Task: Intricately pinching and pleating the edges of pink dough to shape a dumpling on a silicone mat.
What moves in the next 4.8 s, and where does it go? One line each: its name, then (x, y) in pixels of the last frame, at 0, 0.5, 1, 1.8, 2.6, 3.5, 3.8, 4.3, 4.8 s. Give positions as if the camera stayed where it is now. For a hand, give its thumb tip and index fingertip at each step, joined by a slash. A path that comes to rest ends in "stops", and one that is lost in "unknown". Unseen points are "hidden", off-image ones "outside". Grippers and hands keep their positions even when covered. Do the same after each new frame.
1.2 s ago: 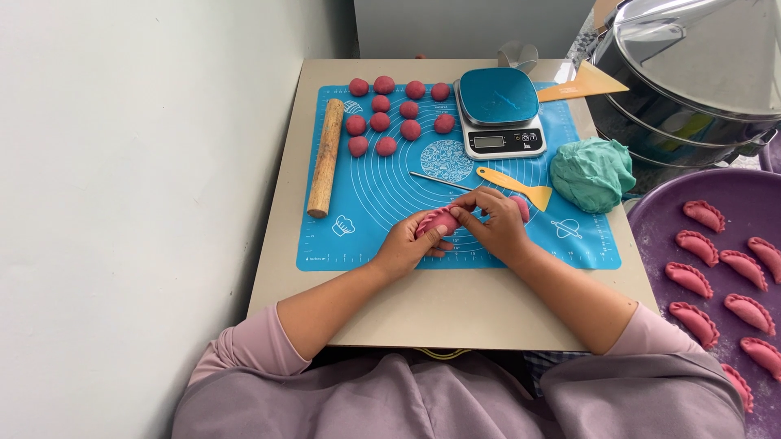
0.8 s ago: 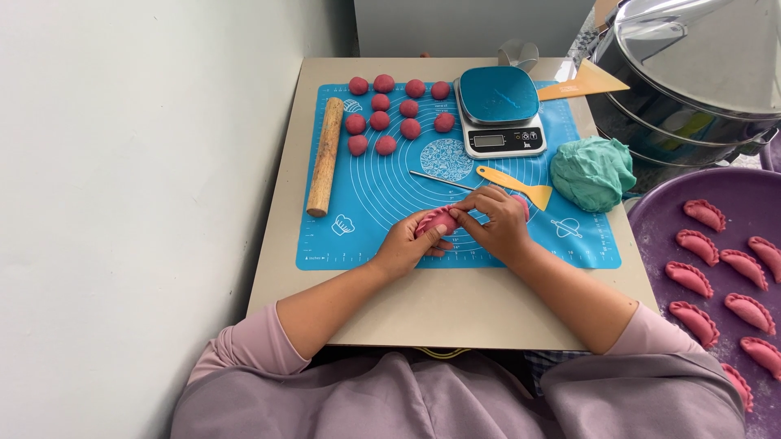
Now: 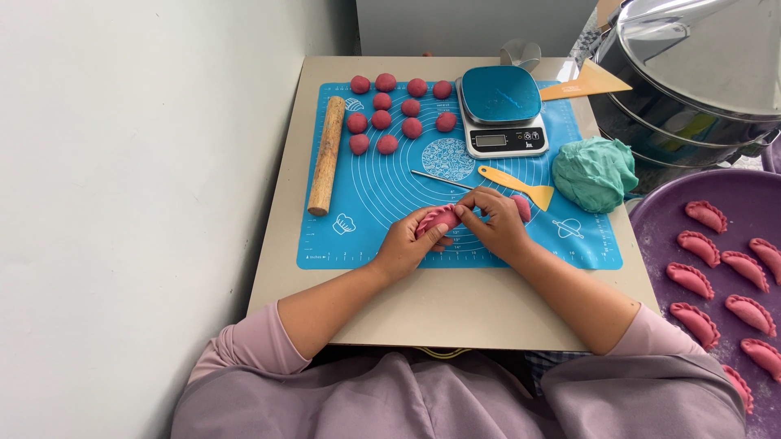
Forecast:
right hand: (457, 207)/(455, 213) (458, 206)/(454, 210) (476, 188)/(468, 184) (458, 205)/(451, 204) (461, 206)/(459, 194) (461, 208)/(455, 195) (461, 207)/(455, 195) (457, 207)/(453, 209) (458, 206)/(457, 212)

